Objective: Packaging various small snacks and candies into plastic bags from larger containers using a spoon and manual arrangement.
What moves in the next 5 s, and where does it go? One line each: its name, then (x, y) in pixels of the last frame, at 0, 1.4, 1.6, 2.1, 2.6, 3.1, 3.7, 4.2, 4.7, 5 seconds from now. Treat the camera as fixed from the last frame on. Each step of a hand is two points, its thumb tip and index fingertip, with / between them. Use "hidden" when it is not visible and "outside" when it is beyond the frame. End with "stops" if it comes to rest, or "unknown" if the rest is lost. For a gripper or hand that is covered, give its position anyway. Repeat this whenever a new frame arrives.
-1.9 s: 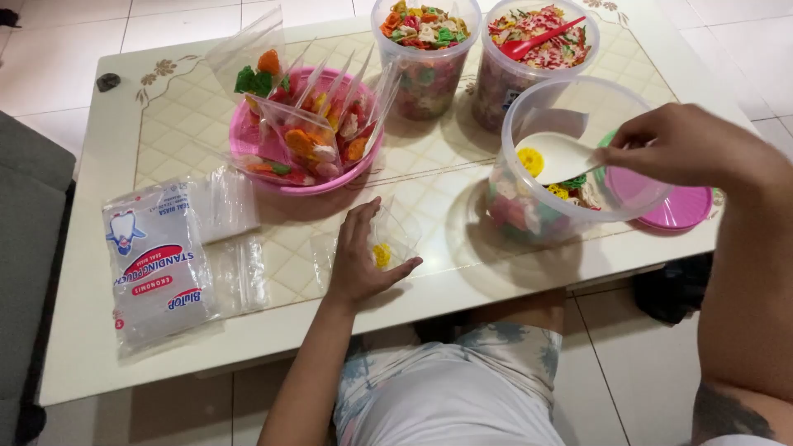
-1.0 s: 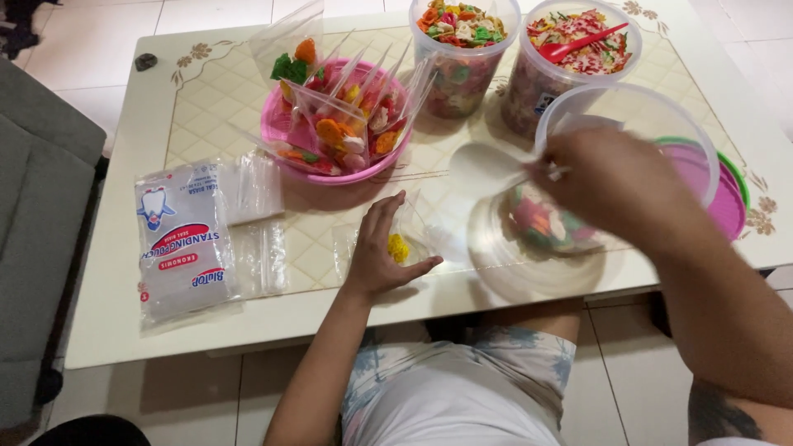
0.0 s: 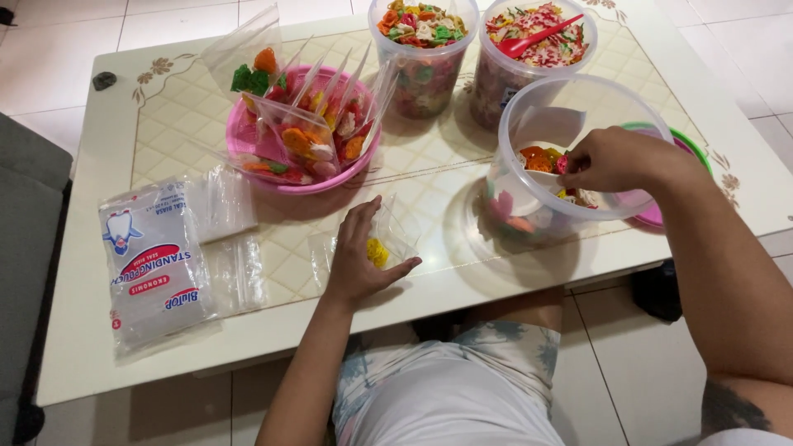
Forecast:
white plastic spoon: (555, 180) (455, 205) (457, 198) (572, 169) (555, 184) (577, 144) (469, 192) (458, 197) (456, 173) (584, 139)
clear plastic pouch: (368, 245) (369, 250) (367, 249) (367, 249) (367, 246) (368, 246) (365, 249) (365, 249) (364, 245) (327, 252)
yellow lattice cracker: (377, 251) (376, 254) (377, 260) (377, 258) (378, 256) (378, 256) (374, 257) (373, 257) (366, 256) (343, 252)
red lattice cracker: hidden (411, 232) (372, 244) (372, 242) (372, 241) (373, 241) (368, 241) (368, 241) (360, 240) (357, 244)
white lattice cracker: hidden hidden hidden hidden hidden (532, 151) (426, 207) (418, 212) (375, 245) (357, 248)
left hand: (416, 261)/(381, 200) (418, 266)/(380, 200) (416, 264)/(379, 200) (416, 261)/(379, 201) (416, 261)/(380, 201) (416, 261)/(379, 201) (414, 260)/(372, 200) (416, 263)/(371, 199) (408, 254)/(358, 199) (302, 238)/(345, 189)
right hand: (559, 180)/(575, 190) (474, 208)/(492, 205) (481, 203)/(492, 201) (585, 166)/(597, 164) (560, 186)/(567, 188) (606, 143)/(626, 160) (491, 187)/(508, 200) (478, 198)/(492, 203) (486, 195)/(491, 181) (606, 152)/(621, 147)

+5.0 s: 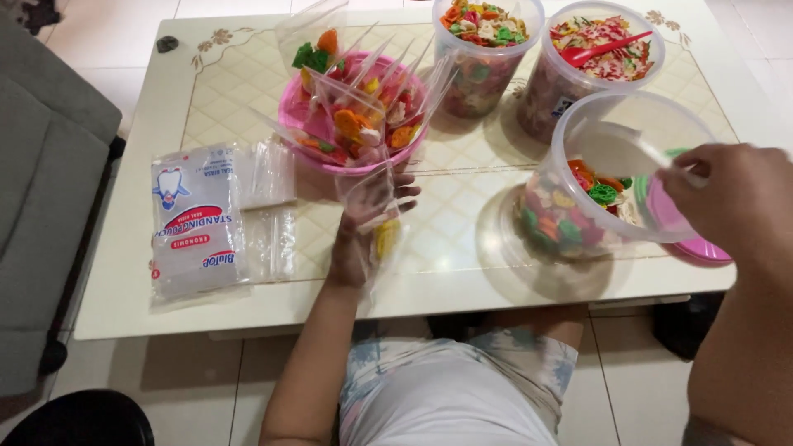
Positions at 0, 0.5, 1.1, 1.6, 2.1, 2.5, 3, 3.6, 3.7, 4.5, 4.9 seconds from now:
white plastic spoon: (638, 155) (597, 197) stops
clear plastic pouch: (372, 229) (376, 243) (404, 230) (387, 228) (402, 233) (387, 234) (385, 235) (399, 234) (396, 237) (390, 246) (394, 240)
yellow lattice cracker: (387, 232) (387, 250) (418, 241) (410, 243) (402, 246) (397, 252) (393, 243) (406, 245) (402, 245) (406, 265) hidden
red lattice cracker: (396, 228) (393, 234) (427, 226) (400, 227) (415, 231) (388, 225) (372, 223) (389, 224) (384, 224) (386, 249) (384, 243)
white lattice cracker: (396, 231) (362, 230) (375, 234) (383, 237) (382, 240) (382, 243) (381, 246) (390, 248) (388, 246) (390, 277) hidden
left hand: (353, 212)/(395, 171) (297, 202)/(404, 178) (412, 232)/(412, 212) (406, 231)/(403, 220) (422, 244)/(424, 229) (403, 233)/(404, 228) (366, 215)/(406, 206) (375, 213)/(418, 205) (382, 217)/(412, 206) (354, 270)/(425, 189) (442, 254)/(398, 195)
right hand: (661, 171)/(676, 168) (567, 230)/(561, 225) (433, 253)/(439, 229) (416, 259)/(420, 238) (424, 265)/(425, 238) (418, 254)/(415, 241) (422, 273)/(423, 250) (422, 279)/(420, 262) (424, 277)/(425, 259) (437, 268)/(430, 250) (573, 238)/(570, 204)

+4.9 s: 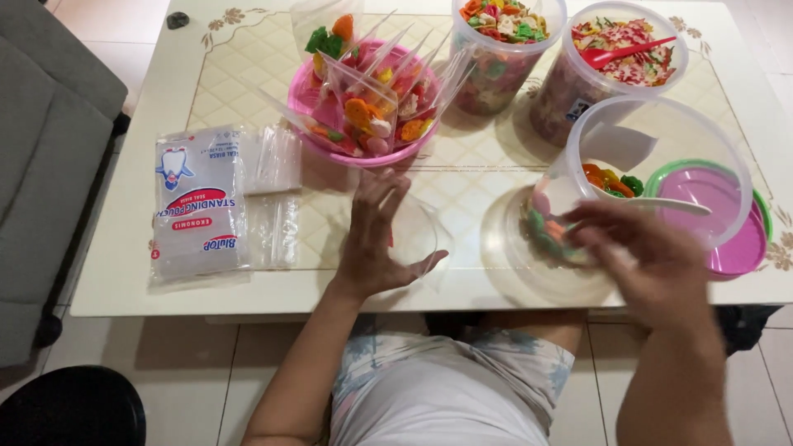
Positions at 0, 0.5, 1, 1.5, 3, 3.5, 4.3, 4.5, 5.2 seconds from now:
white plastic spoon: (607, 201) (617, 204) (614, 188) (609, 195) (609, 154) (613, 206) (669, 173) (633, 188) (564, 183)
clear plastic pouch: (399, 233) (397, 217) (397, 219) (395, 214) (422, 225) (421, 227) (421, 224) (428, 225) (430, 232)
green lattice cracker: hidden hidden hidden hidden (620, 194) (620, 194) (614, 170) (576, 188) (416, 235)
left hand: (447, 250)/(406, 186) (455, 263)/(429, 183) (456, 264)/(429, 187) (451, 258)/(429, 182) (467, 257)/(426, 189) (458, 256)/(420, 188) (458, 255)/(422, 184) (465, 261)/(430, 186) (466, 266)/(434, 195)
right hand: (583, 242)/(582, 206) (622, 201)/(634, 204) (618, 189)/(629, 193) (596, 204)/(607, 206) (626, 159)/(647, 195) (621, 212)/(624, 215) (707, 179)/(715, 185) (680, 194)/(681, 195) (603, 195)/(624, 206)

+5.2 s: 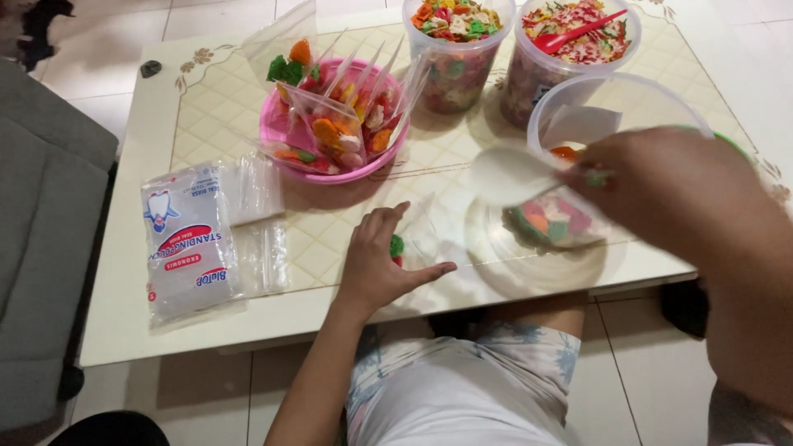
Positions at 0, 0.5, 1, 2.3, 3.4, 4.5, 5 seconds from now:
white plastic spoon: (530, 175) (606, 171) (584, 177) (609, 120) (591, 199) (505, 224) (619, 140)
clear plastic pouch: (409, 240) (400, 234) (402, 234) (401, 237) (405, 237) (439, 249) (385, 241)
orange lattice cracker: hidden hidden hidden (390, 247) (391, 247) (426, 259) hidden
left hand: (449, 269)/(408, 204) (437, 262)/(395, 197) (437, 263)/(397, 198) (439, 264)/(395, 200) (438, 264)/(401, 202) (479, 286)/(441, 209) (401, 246)/(405, 204)
right hand: (567, 182)/(593, 189) (627, 171)/(645, 179) (588, 176)/(601, 185) (635, 123)/(661, 126) (601, 197)/(610, 198) (524, 224)/(563, 236) (646, 142)/(671, 152)

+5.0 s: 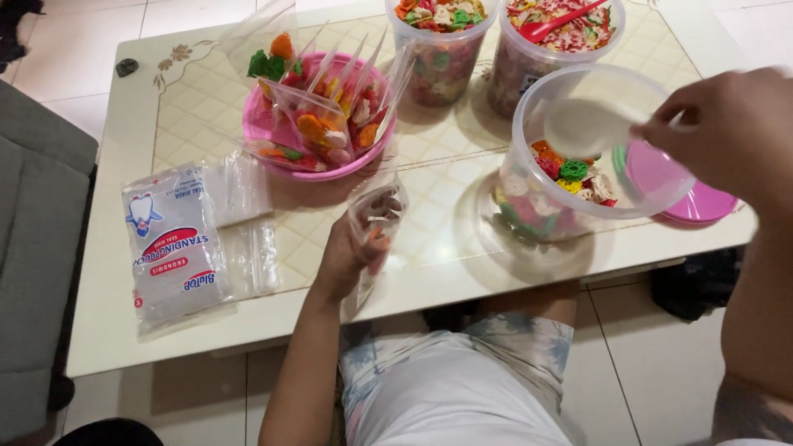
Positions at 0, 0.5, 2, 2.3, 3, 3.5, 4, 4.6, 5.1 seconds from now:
white plastic spoon: (605, 126) (565, 179) (577, 176) (496, 227) (593, 170) (560, 178) stops
clear plastic pouch: (374, 235) (395, 224) (418, 238) (439, 249) (362, 244) (379, 232) (403, 224) stops
yellow lattice cracker: hidden hidden hidden hidden (382, 267) (395, 252) (405, 244) stops
green lattice cracker: hidden hidden hidden hidden (402, 254) (424, 247) (437, 244) stops
green lattice cracker: (574, 170) hidden (520, 187) (446, 240) (373, 223) (388, 212) (407, 207) stops
left hand: (390, 239)/(394, 197) (412, 251)/(399, 195) (452, 273)/(417, 195) (477, 283)/(443, 209) (293, 209)/(376, 183) (306, 197)/(386, 171) (410, 222)/(421, 197) (409, 223)/(420, 196) (421, 221)/(419, 210)
right hand: (631, 127)/(656, 137) (577, 182)/(576, 181) (611, 176)/(647, 195) (515, 217)/(556, 226) (617, 164)/(631, 169) (429, 271)/(439, 216) (409, 250)/(413, 245) (405, 264)/(416, 247) (402, 261)/(412, 246)

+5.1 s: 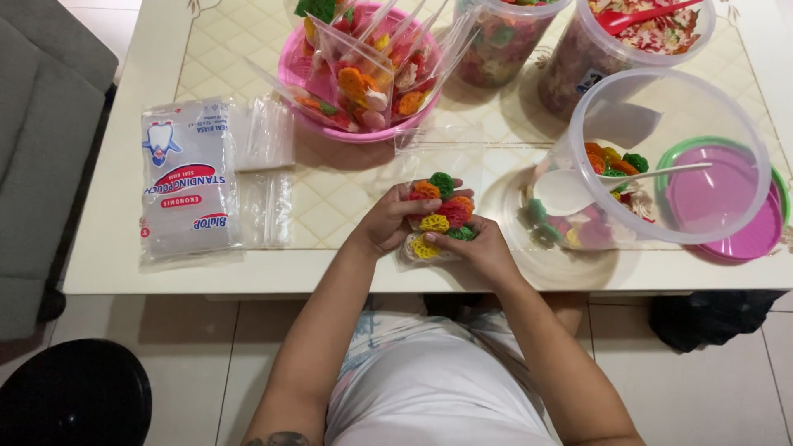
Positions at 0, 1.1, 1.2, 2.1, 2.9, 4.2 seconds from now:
green lattice cracker: (441, 185) (448, 171) (446, 169) (445, 169) (446, 169) (452, 176)
left hand: (456, 200)/(456, 188) (436, 191)/(447, 173) (437, 190)/(448, 170) (432, 192)/(445, 171) (432, 193)/(445, 171) (440, 197)/(455, 177)
right hand: (423, 239)/(434, 225) (435, 226)/(435, 221) (434, 230)/(435, 215) (448, 245)/(442, 211) (469, 241)/(450, 211) (448, 216)/(442, 223)

